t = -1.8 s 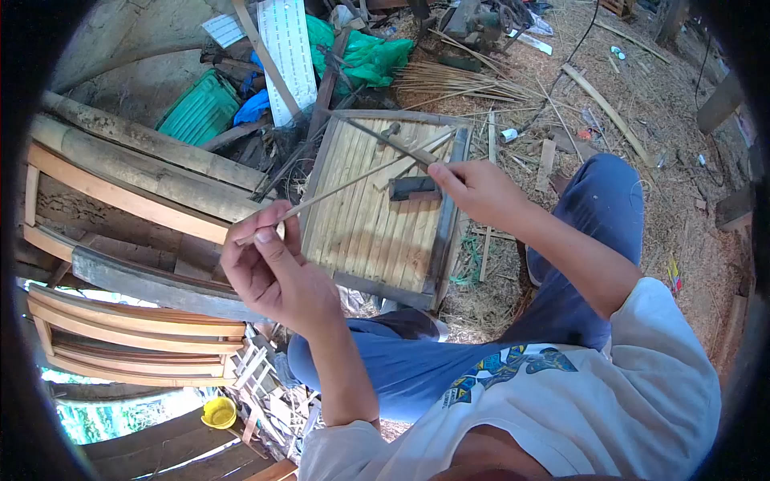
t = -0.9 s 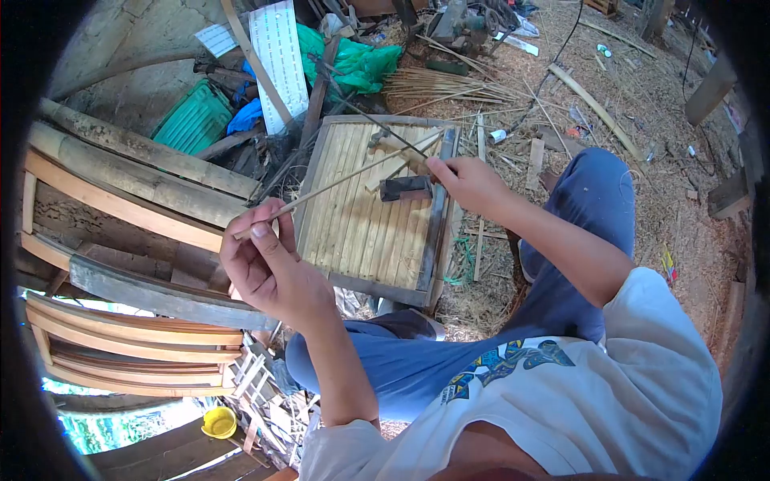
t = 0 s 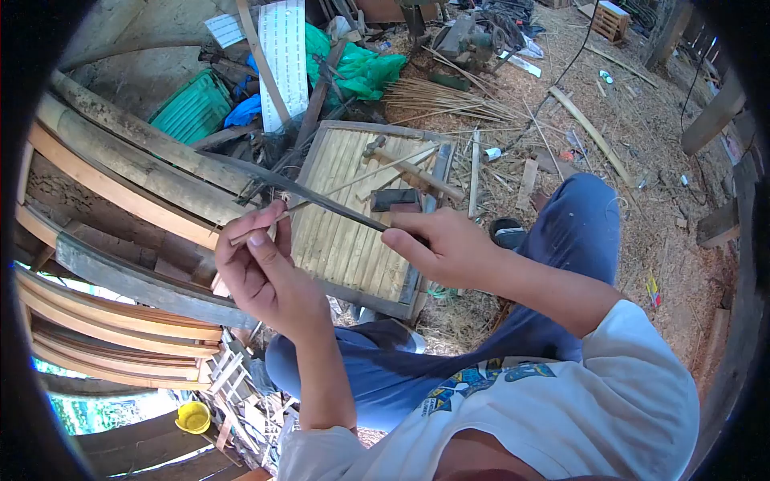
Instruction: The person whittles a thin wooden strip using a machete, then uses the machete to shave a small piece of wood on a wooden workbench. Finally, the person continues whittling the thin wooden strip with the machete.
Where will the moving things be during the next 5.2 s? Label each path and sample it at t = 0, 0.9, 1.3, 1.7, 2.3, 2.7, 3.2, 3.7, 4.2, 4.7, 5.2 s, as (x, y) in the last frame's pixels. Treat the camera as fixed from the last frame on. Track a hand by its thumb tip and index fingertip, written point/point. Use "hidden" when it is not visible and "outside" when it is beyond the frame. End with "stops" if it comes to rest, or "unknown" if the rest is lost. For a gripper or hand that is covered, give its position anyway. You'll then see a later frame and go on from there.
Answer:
machete with black handle: (337, 209) (365, 179) (394, 170) (444, 163) (272, 160) (240, 159) (343, 146) (416, 140) (318, 169) (352, 159) (343, 161)
thin wooden strip: (343, 186) (330, 187) (340, 173) (332, 157) (316, 152) (304, 159) (310, 159) (307, 161) (313, 176) (320, 176) (334, 172)
left hand: (252, 233)/(247, 217) (235, 228)/(232, 215) (233, 212)/(228, 196) (226, 188)/(219, 169) (224, 174)/(199, 161) (230, 173)/(203, 164) (233, 172)/(214, 165) (218, 185)/(208, 179) (195, 222)/(246, 233) (204, 216)/(256, 250) (208, 214)/(257, 242)
right hand: (387, 237)/(398, 243) (416, 205)/(425, 211) (446, 194)/(460, 209) (470, 204)/(486, 209) (354, 219)/(292, 162) (348, 216)/(283, 161) (414, 191)/(374, 145) (466, 178)/(440, 146) (401, 205)/(350, 173) (418, 198)/(380, 163) (417, 209)/(381, 171)

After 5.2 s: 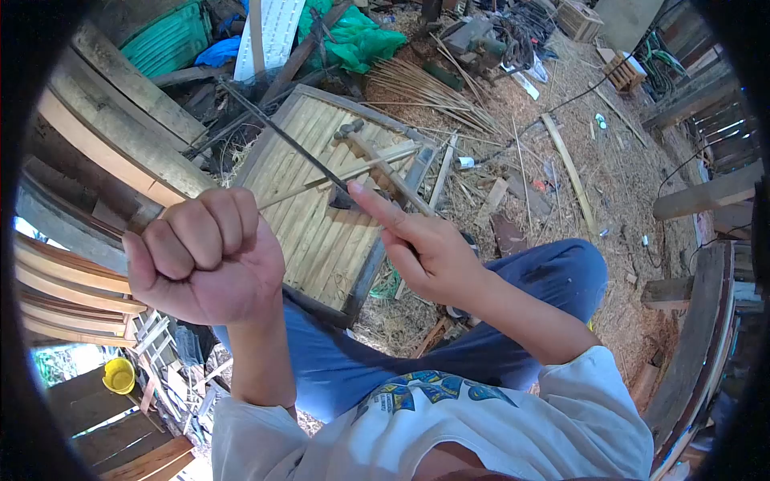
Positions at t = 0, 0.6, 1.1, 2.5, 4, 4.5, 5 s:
machete with black handle: (313, 161) (344, 150) (347, 161) (351, 169) (429, 157) (525, 134) (552, 134)
thin wooden strip: (301, 190) (304, 184) (305, 180) (315, 179) (289, 181) (350, 160) (373, 152)
left hand: (124, 236)/(187, 274) (125, 212)/(176, 249) (123, 212)/(173, 252) (128, 205)/(175, 245) (113, 219)/(151, 230) (117, 203)/(134, 218) (135, 184)/(148, 199)
right hand: (389, 240)/(359, 189) (396, 220)/(373, 169) (401, 229)/(375, 182) (414, 231)/(392, 191) (446, 188)/(452, 158) (502, 153)/(504, 175) (526, 156)/(523, 161)

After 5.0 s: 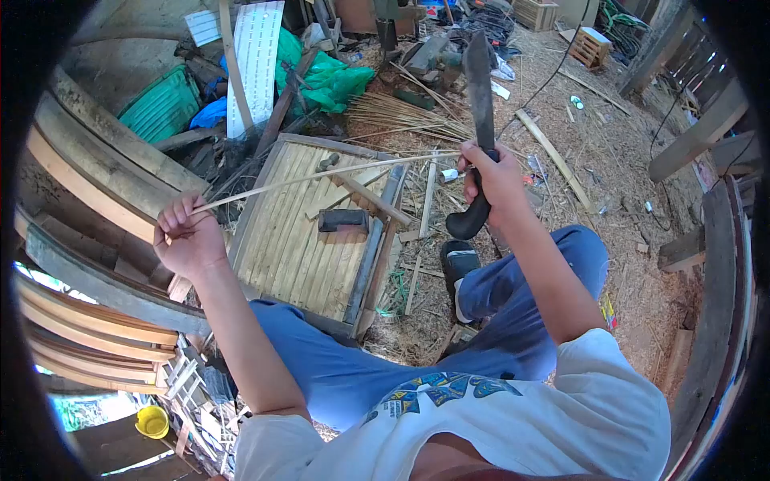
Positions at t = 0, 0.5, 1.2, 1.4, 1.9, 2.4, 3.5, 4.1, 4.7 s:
machete with black handle: (484, 120) (504, 126) (503, 117) (488, 125) (371, 176) (327, 240) (331, 272) (339, 289) (341, 285)
thin wooden strip: (325, 173) (334, 165) (360, 183) (332, 179) (288, 214) (303, 272) (324, 309) (353, 315) (368, 338)
left hand: (155, 224)/(166, 234) (166, 210)/(169, 194) (342, 195)/(341, 190) (321, 203)/(318, 203) (281, 255)/(282, 256) (310, 320)/(303, 311) (338, 340)/(341, 339) (366, 331)/(373, 328) (379, 357)/(386, 356)
right hand: (465, 147)/(466, 152) (483, 143)/(483, 143) (490, 139)/(482, 143) (477, 143)/(467, 150) (381, 202)/(381, 202) (357, 256)/(353, 228) (361, 282)/(388, 272) (360, 293)/(396, 279) (357, 289)/(393, 271)

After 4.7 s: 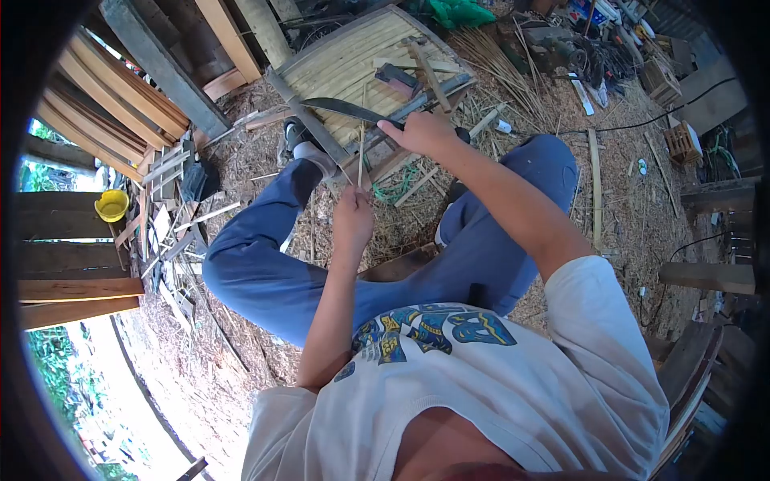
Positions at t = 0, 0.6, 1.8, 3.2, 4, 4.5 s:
machete with black handle: (371, 117) (369, 105) (358, 120) (356, 120) (357, 135) (355, 126)
thin wooden strip: (361, 171) (357, 210) (362, 168) stops
left hand: (359, 192)/(364, 199) (355, 219)/(363, 225) (362, 186)/(362, 191) (366, 185)/(362, 187) (359, 181)/(360, 183) (362, 176)/(359, 179)
right hand: (383, 123)/(417, 137) (384, 121)/(408, 137) (375, 130)/(409, 142) (372, 133)/(405, 144) (372, 145)/(405, 149) (371, 139)/(404, 146)

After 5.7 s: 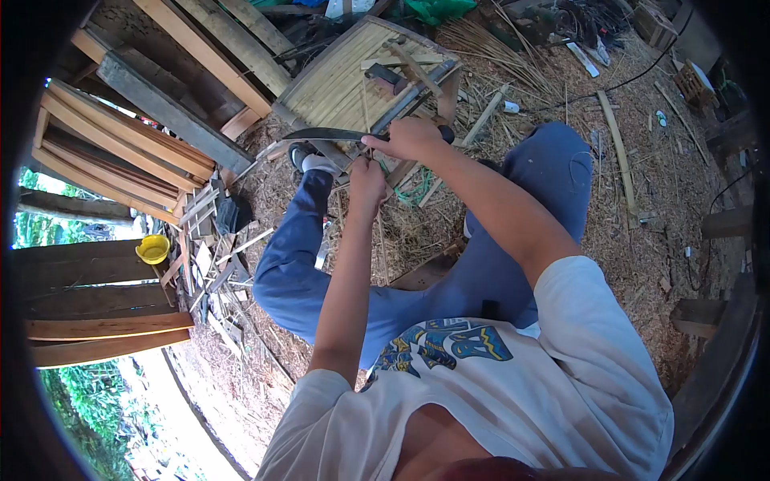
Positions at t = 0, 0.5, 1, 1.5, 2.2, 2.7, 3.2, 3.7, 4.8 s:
machete with black handle: (354, 136) (351, 131) (350, 136) (352, 137) (354, 130) (359, 100) (363, 46) (354, 41) (379, 42)
thin wooden strip: (369, 162) (373, 177) (371, 172) (369, 171) (364, 227) (317, 218) (280, 79) (299, 48) (266, 41)
left hand: (373, 159)/(377, 165) (372, 158)/(374, 162) (369, 158)/(377, 169) (369, 161)/(375, 168) (363, 214)/(369, 224) (316, 219)/(326, 232) (237, 50)/(261, 36) (255, 15)/(277, 5) (202, 23)/(207, 18)
right hand: (366, 142)/(403, 144) (367, 138)/(405, 141) (365, 143)/(405, 145) (365, 144)/(404, 148) (364, 138)/(400, 143) (365, 117)/(389, 142) (338, 79)/(354, 100) (334, 76)/(348, 88) (364, 66)/(375, 73)

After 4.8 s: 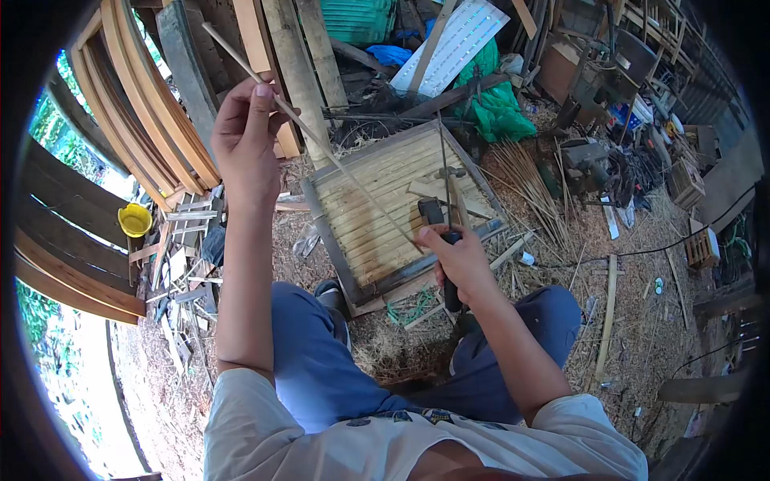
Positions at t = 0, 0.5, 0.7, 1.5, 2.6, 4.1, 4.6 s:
machete with black handle: (449, 204) (419, 184) (412, 192) (379, 162) (339, 184) (292, 197) (279, 200)
thin wooden strip: (331, 158) (324, 138) (341, 136) (344, 142) (326, 168) (293, 203) (308, 212)
left hand: (260, 89)/(270, 83) (297, 108)/(297, 98) (320, 112)/(319, 105) (324, 121)/(243, 46) (286, 146)/(210, 83) (242, 192)/(166, 151) (253, 201)/(171, 167)
right hand: (423, 230)/(429, 235) (430, 222)/(414, 241) (430, 221)/(424, 247) (408, 228)/(398, 163) (385, 262)/(362, 198) (354, 282)/(323, 227) (352, 295)/(318, 236)

